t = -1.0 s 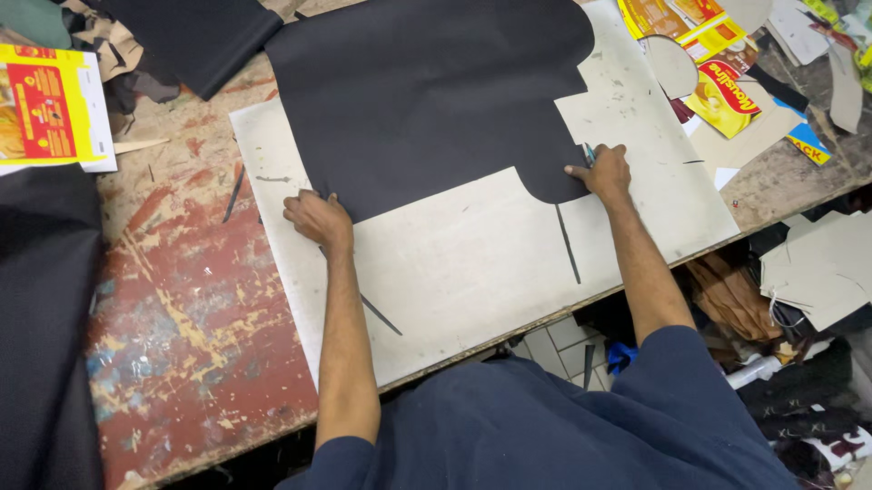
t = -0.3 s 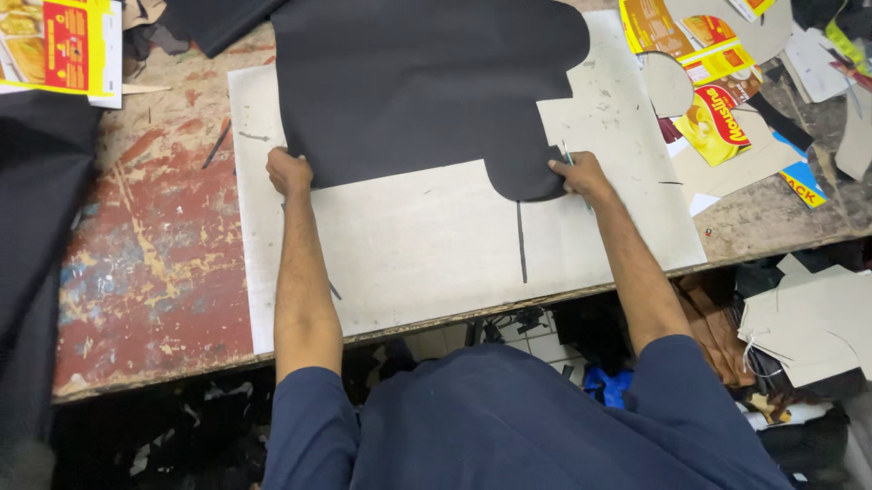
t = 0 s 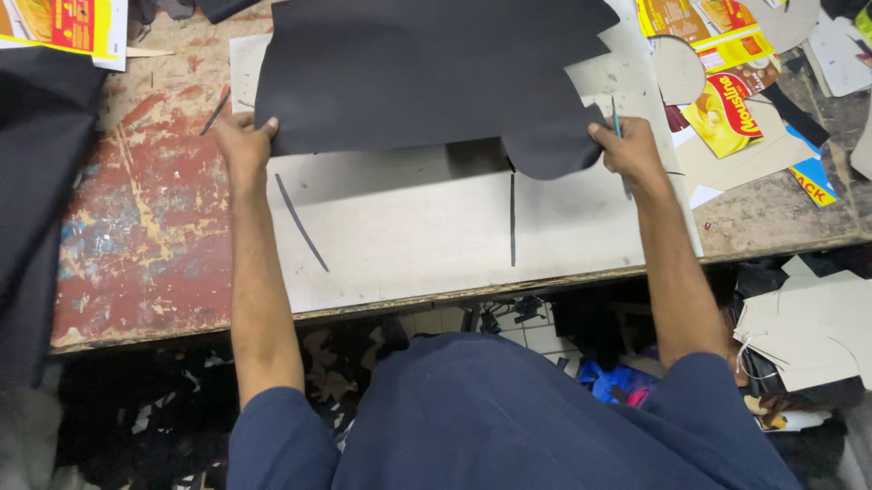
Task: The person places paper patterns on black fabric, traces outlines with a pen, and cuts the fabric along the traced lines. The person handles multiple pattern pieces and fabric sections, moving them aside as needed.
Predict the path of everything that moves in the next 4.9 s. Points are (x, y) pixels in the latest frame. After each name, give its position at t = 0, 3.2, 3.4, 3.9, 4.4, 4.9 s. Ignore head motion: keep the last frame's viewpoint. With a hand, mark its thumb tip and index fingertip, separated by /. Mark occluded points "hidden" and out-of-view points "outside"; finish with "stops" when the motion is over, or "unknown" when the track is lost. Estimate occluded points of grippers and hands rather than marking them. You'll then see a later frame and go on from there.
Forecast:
black fabric sheet: (429, 75) (427, 159) (435, 163) (444, 141) (441, 136) (411, 138)
teal cutting knife: (616, 122) (538, 229) (542, 228) (552, 222) (546, 230) (540, 242)
right hand: (587, 125)/(595, 140) (537, 231)/(537, 208) (543, 229)/(541, 208) (548, 224)/(551, 208) (542, 233)/(546, 208) (539, 246)/(545, 214)

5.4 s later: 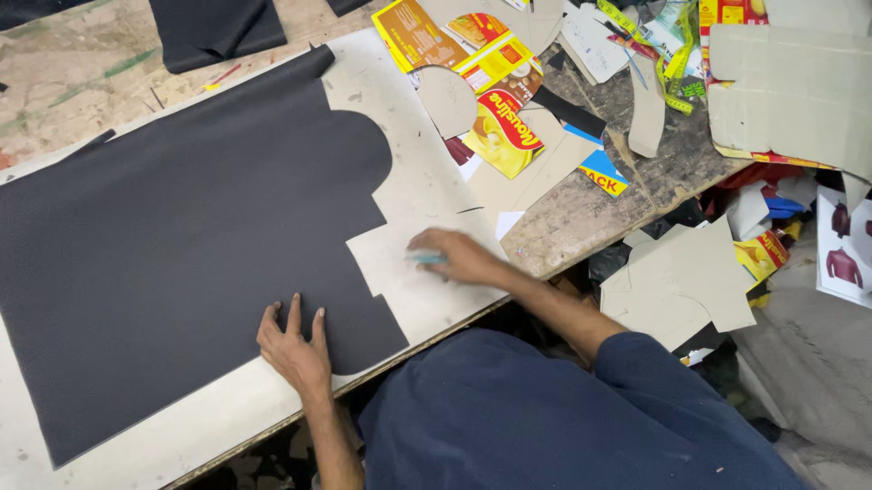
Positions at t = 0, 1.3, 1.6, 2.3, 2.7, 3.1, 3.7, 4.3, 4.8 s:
cardboard pattern with yellow printed side: (797, 93) outside (566, 52) (198, 219) (206, 276) (212, 278) (224, 278) (212, 290) (192, 296)
teal cutting knife: (426, 257) hidden hidden (303, 241) (279, 318) (312, 271) (328, 259) (335, 251) (294, 220)
left hand: (323, 314)/(298, 299) (324, 311)/(294, 295) (354, 293)/(305, 276) (85, 320)/(66, 311) (96, 362)/(59, 358) (89, 423)/(65, 413) (100, 433)/(68, 420) (67, 408)/(46, 392) (25, 358)/(39, 354)
right hand: (423, 264)/(413, 244) outside unknown

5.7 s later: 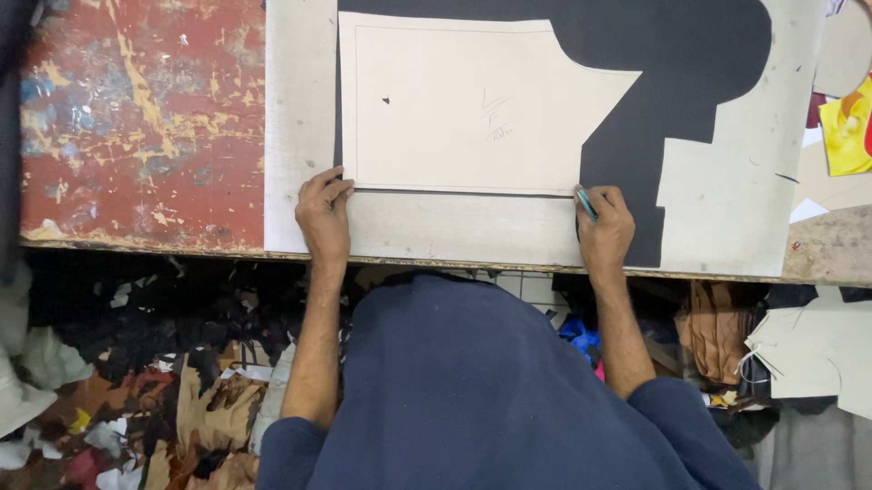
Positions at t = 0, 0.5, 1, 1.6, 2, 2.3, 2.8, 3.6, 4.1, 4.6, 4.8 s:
black fabric sheet: (634, 48) (634, 48) (634, 48) (634, 48) (634, 48) (634, 48) (634, 48) outside outside outside (616, 30)
cardboard pattern with yellow printed side: (470, 106) (469, 107) (465, 106) (467, 99) (473, 103) (455, 94) (436, 84) (440, 58) (440, 58) (440, 58) (428, 62)
teal cutting knife: (586, 204) (593, 200) (577, 196) (572, 193) (563, 182) (518, 138) (500, 119) (539, 120) (538, 119) (518, 115) (510, 113)
left hand: (347, 191)/(351, 181) (345, 190)/(349, 181) (342, 182)/(322, 163) (365, 163)/(370, 134) (382, 117)/(381, 83) (401, 106)/(385, 69) (371, 106)/(333, 81) (375, 68)/(344, 55) (391, 71)/(389, 64) (390, 80)/(384, 60) (375, 84)/(365, 59)
right hand: (577, 197)/(583, 195) (577, 197)/(582, 190) (561, 199)/(574, 178) (559, 196)/(566, 178) (554, 191)/(566, 180) (508, 148)/(515, 116) (499, 145)/(506, 101) (532, 148)/(514, 86) (532, 145)/(516, 87) (511, 146)/(495, 85) (502, 144)/(487, 84)

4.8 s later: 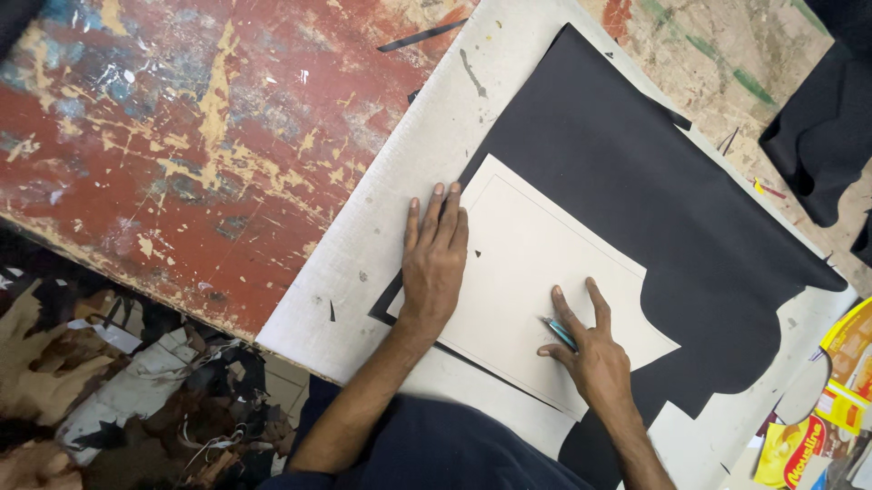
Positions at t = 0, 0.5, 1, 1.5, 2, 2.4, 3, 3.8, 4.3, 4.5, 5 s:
cardboard pattern with yellow printed side: (531, 279) (525, 291) (542, 321) (540, 336) (542, 345) (543, 339) (539, 332) stops
teal cutting knife: (560, 332) (558, 332) (588, 448) (577, 440) (586, 440) (576, 431) (580, 428) (581, 439) (594, 441) (584, 439) (522, 418)
left hand: (459, 236)/(465, 212) (499, 257)/(494, 191) (499, 290)/(500, 216) (502, 298)/(499, 239) (516, 330)/(506, 246) (517, 323)/(507, 245) (515, 325)/(504, 250) (516, 324)/(502, 247) (517, 331)/(505, 253) (517, 331)/(505, 253) (503, 317)/(494, 244)
right hand: (538, 353)/(553, 290) (535, 353)/(552, 289) (579, 425)/(586, 421) (568, 429)/(581, 421) (568, 433)/(582, 420) (566, 424)/(575, 420) (565, 422)/(575, 415) (569, 429)/(579, 424) (577, 433)/(587, 420) (570, 430)/(584, 424) (540, 435)/(560, 410)

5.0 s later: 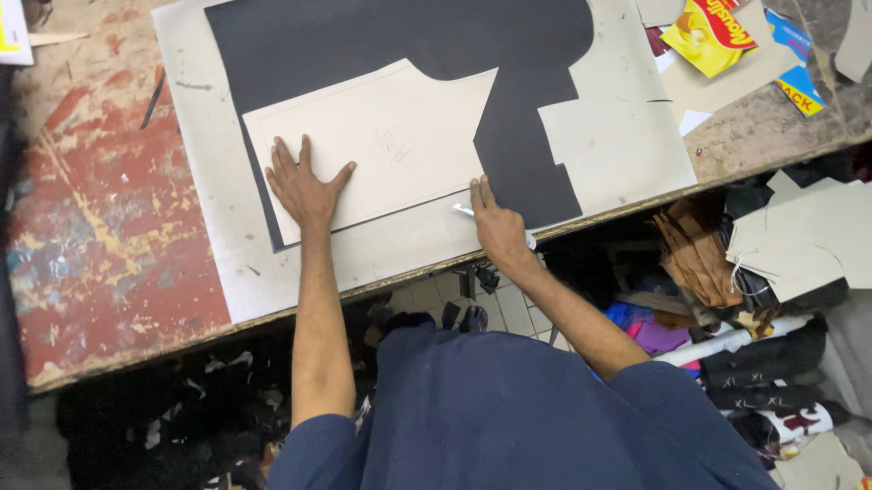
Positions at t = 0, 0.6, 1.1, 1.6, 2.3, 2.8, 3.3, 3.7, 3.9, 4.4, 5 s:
teal cutting knife: (465, 211) (483, 200) (285, 88) (272, 93) (421, 49) (448, 34) (326, 219) (241, 121) (248, 121) (263, 132) (307, 267)
left hand: (360, 163)/(302, 132) (359, 171)/(323, 119) (370, 168)/(337, 114) (365, 170)/(335, 136) (363, 174)/(333, 118) (364, 169)/(334, 112) (352, 169)/(326, 85) (334, 183)/(342, 101) (327, 187)/(346, 109) (312, 184)/(345, 113) (325, 189)/(344, 107)
right hand: (489, 208)/(479, 179) (488, 202)/(477, 176) (302, 92)/(283, 83) (243, 98)/(239, 98) (400, 56)/(385, 56) (437, 41)/(419, 44) (334, 227)/(326, 210) (231, 121)/(230, 104) (244, 126)/(245, 111) (265, 141)/(265, 126) (309, 276)/(308, 261)

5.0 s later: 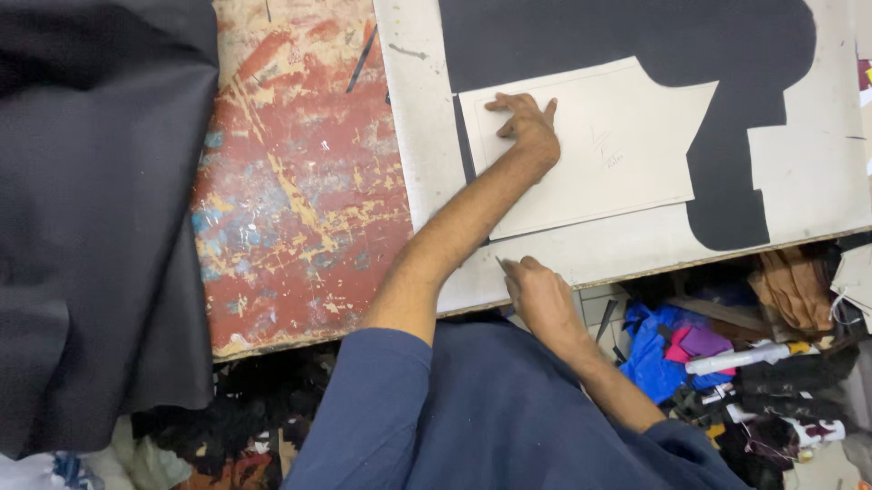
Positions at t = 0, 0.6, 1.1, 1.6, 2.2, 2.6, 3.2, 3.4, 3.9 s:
teal cutting knife: (505, 267) (525, 258) (438, 250) (573, 230) (678, 211) (536, 226) (527, 223) (618, 216) (693, 204)
long black fabric strip: (465, 152) (465, 152) (456, 201) (457, 180) stops
left hand: (513, 184)/(548, 101) (515, 160)/(547, 96) (542, 150)/(547, 90) (524, 184)/(545, 102) (517, 185)/(532, 115) (514, 183)/(534, 107) (506, 197)/(532, 108) stops
right hand: (510, 276)/(505, 261) (521, 262)/(522, 244) (441, 268)/(448, 241) (562, 238)/(566, 227) (668, 217)/(673, 197) (524, 232)/(509, 224) (516, 233)/(503, 226) (604, 222)/(589, 215) (683, 203)/(689, 185)

